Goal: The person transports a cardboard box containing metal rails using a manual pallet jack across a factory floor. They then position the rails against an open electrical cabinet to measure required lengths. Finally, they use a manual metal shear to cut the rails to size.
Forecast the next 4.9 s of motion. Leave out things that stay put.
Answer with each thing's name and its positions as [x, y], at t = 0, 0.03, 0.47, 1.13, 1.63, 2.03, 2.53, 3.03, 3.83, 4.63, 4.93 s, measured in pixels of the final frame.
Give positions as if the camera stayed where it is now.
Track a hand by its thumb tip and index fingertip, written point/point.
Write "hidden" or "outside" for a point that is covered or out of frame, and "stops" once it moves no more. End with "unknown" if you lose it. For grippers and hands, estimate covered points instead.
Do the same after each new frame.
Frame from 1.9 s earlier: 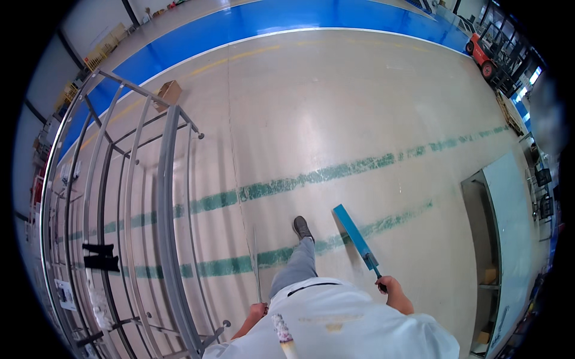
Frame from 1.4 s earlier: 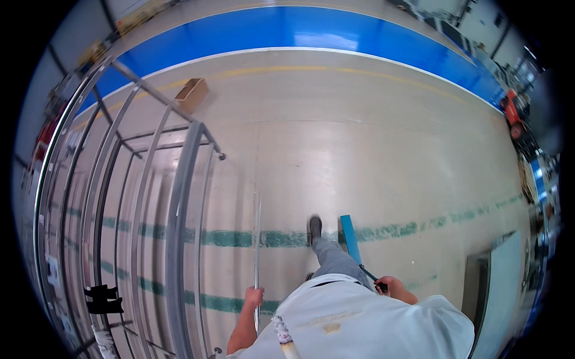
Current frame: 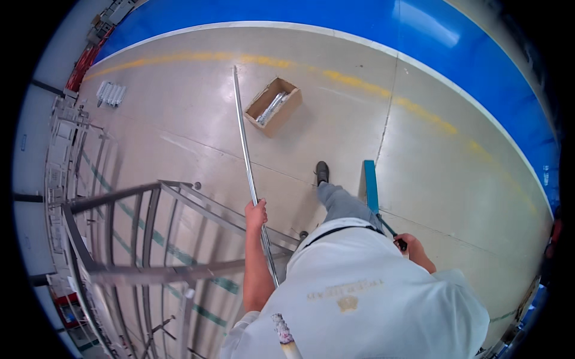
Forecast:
long silver metal rail: [251, 184] [244, 179] [219, 144] [221, 86] [251, 44] [281, 35] [332, 9] [384, 11] [436, 33] [473, 42] [477, 51]
teal manual rail shear: [372, 197] [369, 192] [341, 135] [319, 105] [329, 96] [351, 83] [378, 68] [409, 70] [463, 86] [499, 97] [504, 104]
left hand: [264, 201]/[263, 205] [259, 195]/[258, 199] [227, 160]/[226, 165] [214, 95]/[209, 101] [244, 51]/[238, 55] [272, 39]/[267, 42] [324, 11]/[319, 12] [377, 11]/[374, 10] [432, 32]/[428, 29] [471, 42]/[469, 41] [476, 51]/[474, 49]
right hand: [394, 238]/[396, 240] [391, 233]/[394, 235] [368, 175]/[370, 177] [325, 139]/[326, 139] [319, 129]/[320, 131] [339, 105]/[339, 106] [353, 77]/[353, 77] [378, 67]/[379, 67] [454, 82]/[455, 80] [498, 100]/[498, 100] [504, 107]/[505, 107]

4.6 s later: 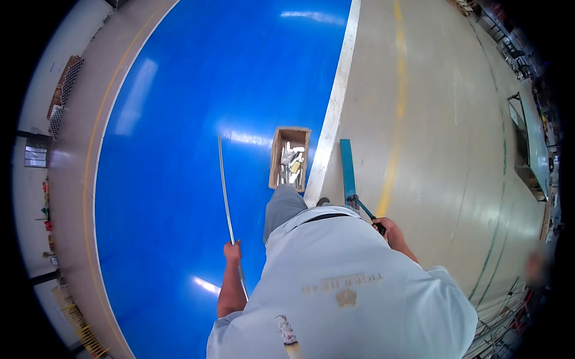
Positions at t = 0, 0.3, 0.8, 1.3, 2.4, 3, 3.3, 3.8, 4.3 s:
long silver metal rail: [229, 224] [236, 199] [214, 83] [244, 38] outside outside outside outside outside
teal manual rail shear: [349, 181] [349, 148] [345, 96] [341, 53] outside outside outside outside outside
left hand: [239, 241]/[238, 246] [246, 213]/[244, 220] [217, 90]/[214, 95] [245, 44]/[243, 47] outside outside outside outside outside
right hand: [373, 220]/[375, 223] [370, 177]/[373, 179] [357, 129]/[358, 131] [351, 74]/[352, 75] outside outside outside outside outside

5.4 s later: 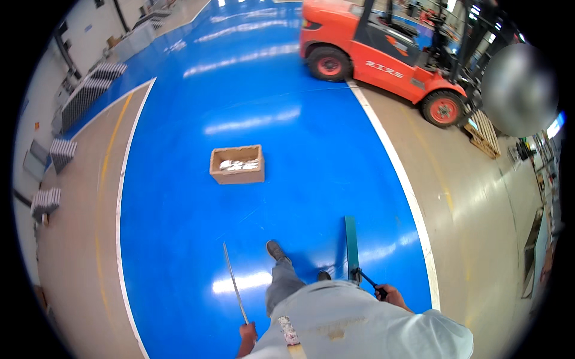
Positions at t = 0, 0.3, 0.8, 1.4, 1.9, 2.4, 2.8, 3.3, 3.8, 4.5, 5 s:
long silver metal rail: [242, 306] [218, 268] [175, 203] [188, 160] [178, 105] [186, 65] [195, 61] [193, 47] [198, 34] [215, 24] [219, 16]
teal manual rail shear: [352, 254] [325, 210] [283, 156] [260, 112] [258, 80] [250, 60] [248, 47] [247, 34] [244, 29] [249, 17] [254, 13]
left hand: [252, 321]/[252, 325] [229, 281]/[229, 286] [183, 212]/[182, 216] [194, 164]/[193, 168] [180, 108]/[178, 110] [188, 67]/[186, 69] [197, 63]/[196, 63] [193, 49]/[192, 49] [198, 36]/[197, 36] [214, 25]/[214, 25] [218, 16]/[217, 17]
right hand: [376, 285]/[377, 287] [359, 237]/[361, 239] [312, 173]/[314, 175] [280, 116]/[281, 117] [269, 84]/[269, 85] [257, 63]/[257, 63] [253, 46]/[252, 46] [246, 33]/[247, 34] [245, 29]/[244, 29] [251, 16]/[250, 16] [255, 11]/[255, 12]

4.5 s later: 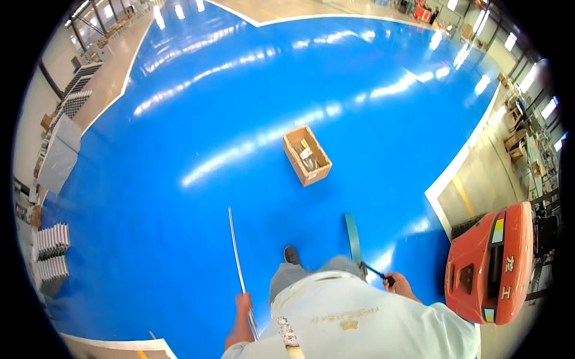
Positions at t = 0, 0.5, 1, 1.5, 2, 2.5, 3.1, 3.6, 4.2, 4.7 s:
long silver metal rail: [241, 278] [207, 197] [226, 164] [191, 89] [198, 66] [208, 56] [202, 32] [211, 29] [207, 19] [210, 12]
teal manual rail shear: [355, 246] [331, 175] [319, 127] [290, 82] [267, 58] [256, 40] [252, 28] [248, 19] [246, 11] [242, 6]
left hand: [249, 295]/[250, 300] [210, 211]/[208, 215] [233, 173]/[232, 174] [193, 94]/[192, 97] [202, 69]/[201, 70] [212, 57]/[211, 57] [204, 34]/[203, 34] [213, 28]/[213, 29] [208, 19]/[207, 20] [211, 12]/[211, 12]
right hand: [385, 275]/[385, 278] [362, 205]/[362, 208] [346, 136]/[347, 138] [308, 87]/[307, 89] [284, 58]/[285, 60] [271, 37]/[271, 38] [260, 26]/[260, 27] [256, 15]/[256, 16] [252, 8]/[252, 9] [249, 2]/[248, 2]

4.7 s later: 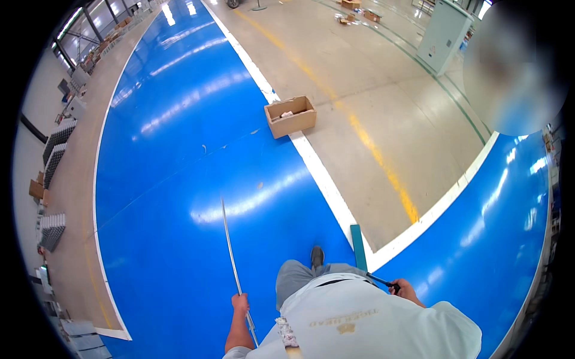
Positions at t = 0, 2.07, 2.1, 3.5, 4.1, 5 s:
long silver metal rail: [236, 278] [224, 52] [223, 50] [194, 37] [192, 27] [191, 15]
teal manual rail shear: [359, 255] [291, 44] [290, 43] [248, 19] [236, 15] [225, 8]
left hand: [246, 295]/[245, 297] [227, 54]/[226, 55] [226, 52]/[225, 53] [195, 37]/[194, 37] [194, 27]/[194, 27] [191, 16]/[191, 17]
right hand: [394, 282]/[392, 284] [307, 43]/[307, 44] [305, 42]/[305, 43] [256, 15]/[255, 15] [242, 11]/[242, 12] [231, 3]/[231, 4]

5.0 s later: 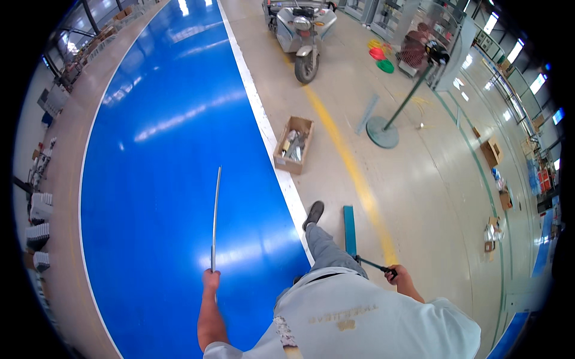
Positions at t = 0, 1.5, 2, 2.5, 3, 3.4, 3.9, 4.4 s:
long silver metal rail: [213, 253] [183, 105] [188, 84] [179, 62] [181, 43] [189, 34] [192, 23] [198, 15]
teal manual rail shear: [350, 238] [271, 89] [256, 65] [239, 44] [234, 35] [233, 26] [233, 16] [236, 13]
left hand: [219, 273]/[218, 275] [184, 112]/[183, 113] [190, 87]/[189, 88] [178, 64]/[177, 66] [181, 44]/[180, 45] [189, 35]/[189, 35] [190, 23]/[190, 24] [197, 17]/[196, 17]
right hand: [389, 267]/[387, 270] [297, 96]/[296, 98] [273, 65]/[273, 67] [252, 43]/[251, 45] [242, 35]/[240, 35] [241, 23]/[240, 24] [237, 14]/[236, 15] [237, 13]/[237, 13]

